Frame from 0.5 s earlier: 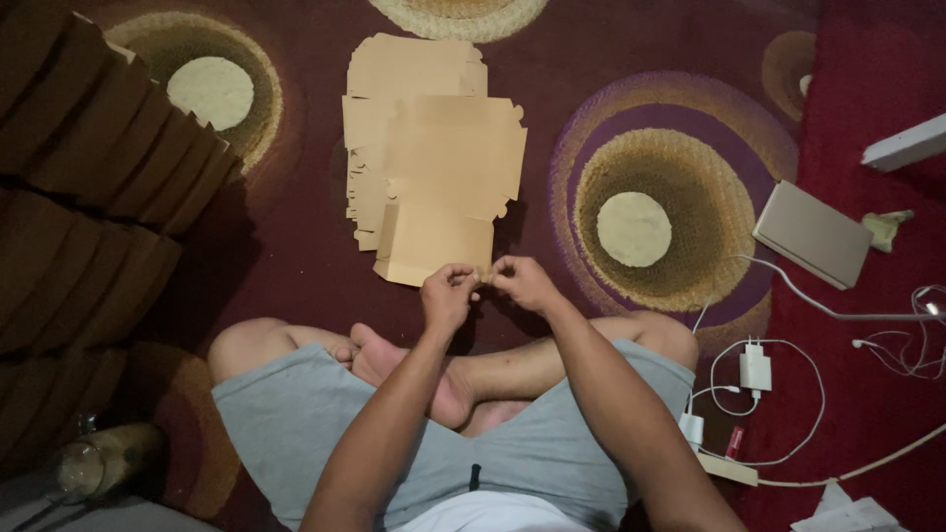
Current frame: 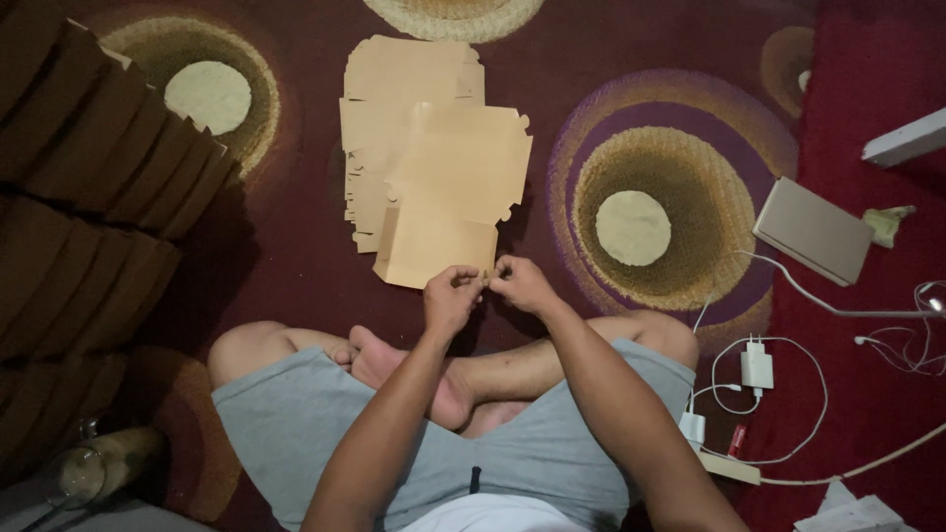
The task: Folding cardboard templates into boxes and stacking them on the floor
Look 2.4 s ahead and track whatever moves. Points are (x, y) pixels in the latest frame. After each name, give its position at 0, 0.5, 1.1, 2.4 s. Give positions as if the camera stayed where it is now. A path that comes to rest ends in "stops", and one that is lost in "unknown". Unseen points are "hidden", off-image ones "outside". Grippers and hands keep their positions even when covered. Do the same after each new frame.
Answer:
tan cardboard box template: (451, 194) (449, 194) (450, 195) (433, 203)

